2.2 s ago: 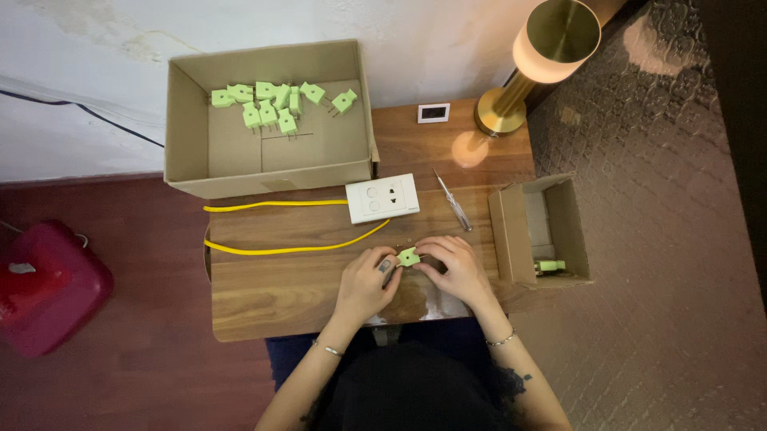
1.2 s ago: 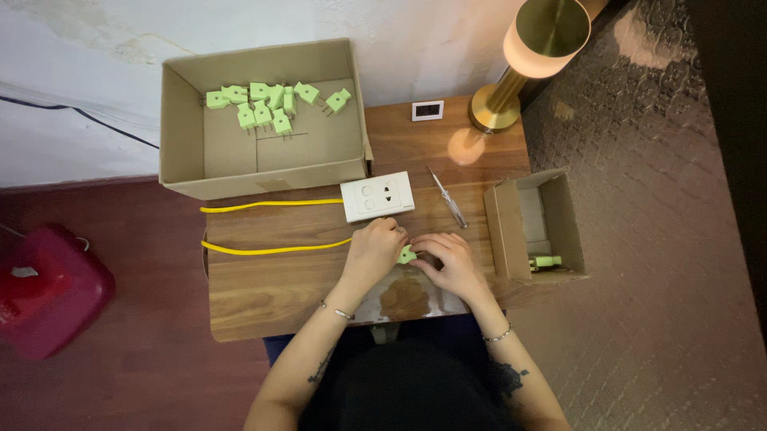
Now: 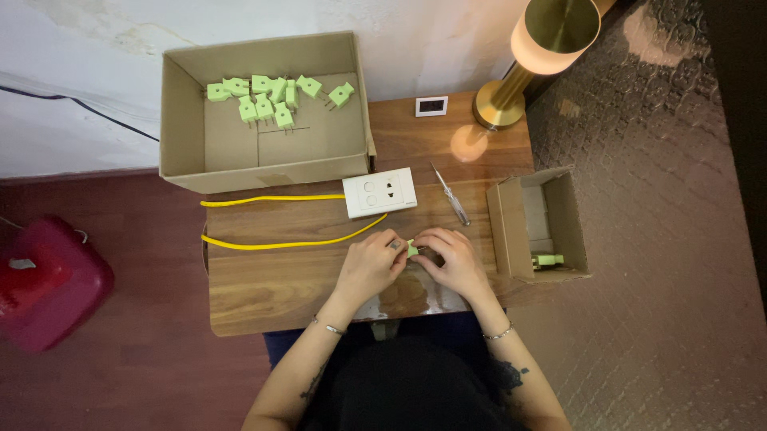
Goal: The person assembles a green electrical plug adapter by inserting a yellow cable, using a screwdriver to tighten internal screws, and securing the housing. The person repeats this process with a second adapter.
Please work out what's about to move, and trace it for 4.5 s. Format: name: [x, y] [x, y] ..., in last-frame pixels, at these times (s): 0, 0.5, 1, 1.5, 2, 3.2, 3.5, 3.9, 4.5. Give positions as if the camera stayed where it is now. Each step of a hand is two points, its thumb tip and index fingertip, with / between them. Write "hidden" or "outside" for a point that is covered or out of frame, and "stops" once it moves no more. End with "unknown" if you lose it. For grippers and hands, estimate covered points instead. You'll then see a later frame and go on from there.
green plug adapter: [411, 249] [410, 249] [409, 249] [409, 250] [411, 250] [390, 228] [387, 228] [387, 230] [406, 228]
left hand: [403, 258]/[396, 259] [404, 260]/[401, 253] [404, 265]/[399, 259] [403, 265]/[404, 254] [405, 263]/[401, 253] [389, 238]/[387, 228] [388, 236]/[386, 227] [386, 238]/[384, 229] [405, 236]/[402, 228]
right hand: [413, 257]/[414, 246] [414, 257]/[414, 246] [413, 256]/[415, 246] [414, 257]/[414, 245] [415, 257]/[414, 245] [414, 245]/[411, 239] [401, 245]/[400, 240] [399, 241]/[398, 240] [418, 229]/[417, 231]

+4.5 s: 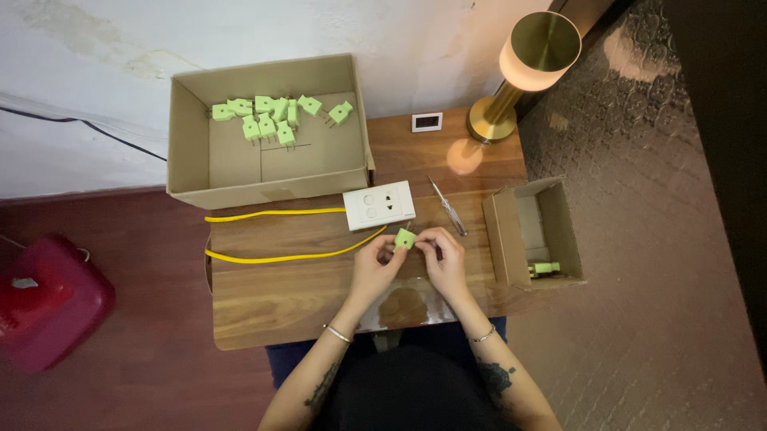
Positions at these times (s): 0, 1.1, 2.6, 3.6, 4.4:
clear-handled screwdriver: [447, 207] [447, 207] [445, 237] [430, 256] [428, 251]
right hand: [417, 240]/[416, 242] [410, 242]/[409, 243] [448, 247]/[453, 240] [436, 265]/[437, 255] [435, 261]/[439, 244]

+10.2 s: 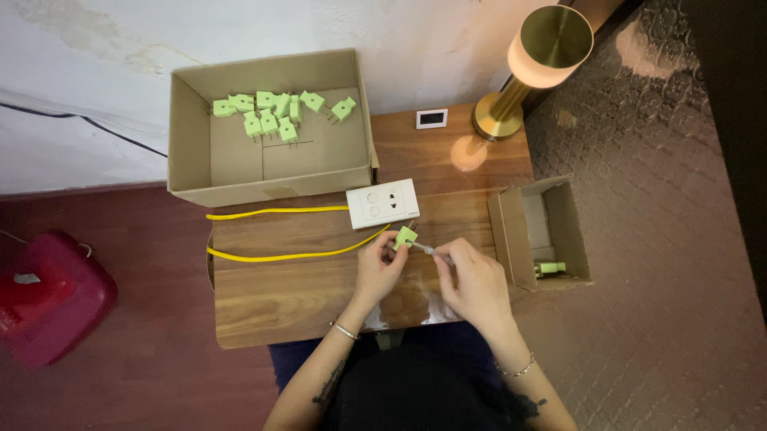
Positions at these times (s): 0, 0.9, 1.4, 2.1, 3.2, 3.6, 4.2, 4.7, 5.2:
right hand: [439, 262]/[439, 258] [437, 268]/[436, 261] [433, 259]/[441, 260] [439, 265]/[438, 260] [424, 259]/[437, 262] [431, 264]/[438, 252] [430, 263]/[438, 260] [433, 260]/[442, 259] [431, 267]/[435, 264]

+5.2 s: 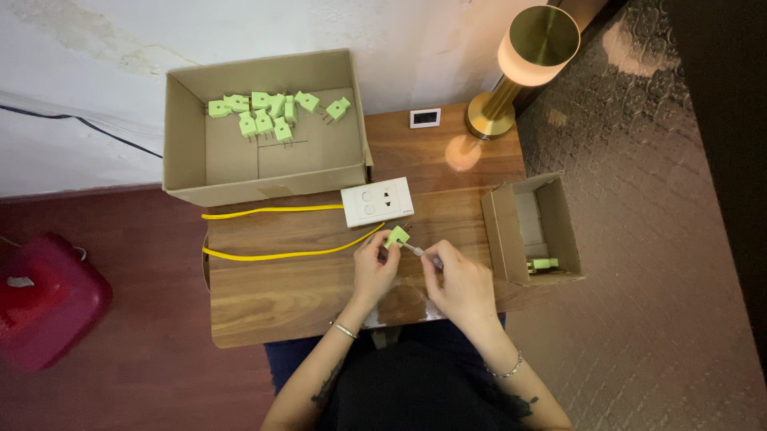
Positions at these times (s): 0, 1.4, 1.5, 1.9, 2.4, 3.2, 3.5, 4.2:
green plug adapter: [397, 237] [400, 237] [400, 237] [401, 234] [404, 235] [560, 263] hidden hidden
clear-handled screwdriver: [422, 254] [445, 251] [451, 245] [440, 208] [436, 206] stops
left hand: [395, 246]/[396, 237] [397, 247]/[396, 238] [396, 247]/[396, 237] [398, 245]/[397, 235] [400, 240]/[401, 237] [552, 252]/[560, 240] [542, 259]/[546, 260] [540, 258]/[537, 257]
right hand: [424, 263]/[429, 260] [449, 259]/[452, 255] [454, 254]/[457, 250] [444, 219]/[448, 218] [432, 221]/[443, 212] [440, 217]/[449, 209] [447, 215]/[452, 209] [450, 213]/[454, 208]

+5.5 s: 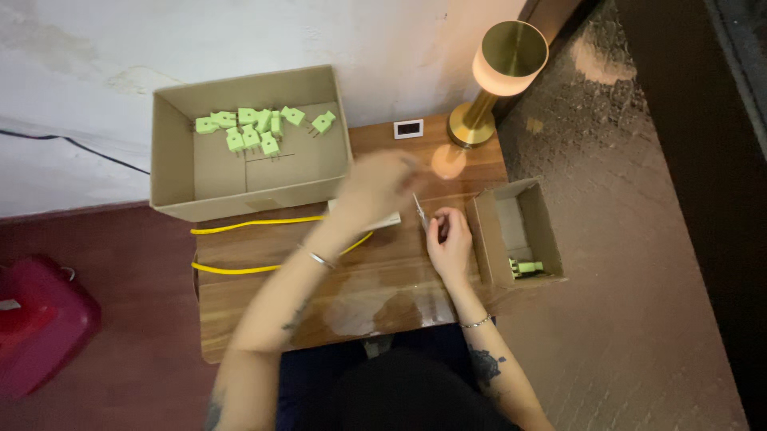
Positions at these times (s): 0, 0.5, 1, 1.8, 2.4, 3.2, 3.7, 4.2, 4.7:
green plug adapter: [324, 121] [324, 121] [325, 113] [394, 243] [395, 254] [394, 255] stops
left hand: [415, 187]/[410, 186] [315, 121]/[311, 116] [315, 120]/[310, 114] [390, 255]/[394, 234] [392, 266]/[392, 244] [391, 272]/[400, 252] [393, 261]/[383, 247] stops

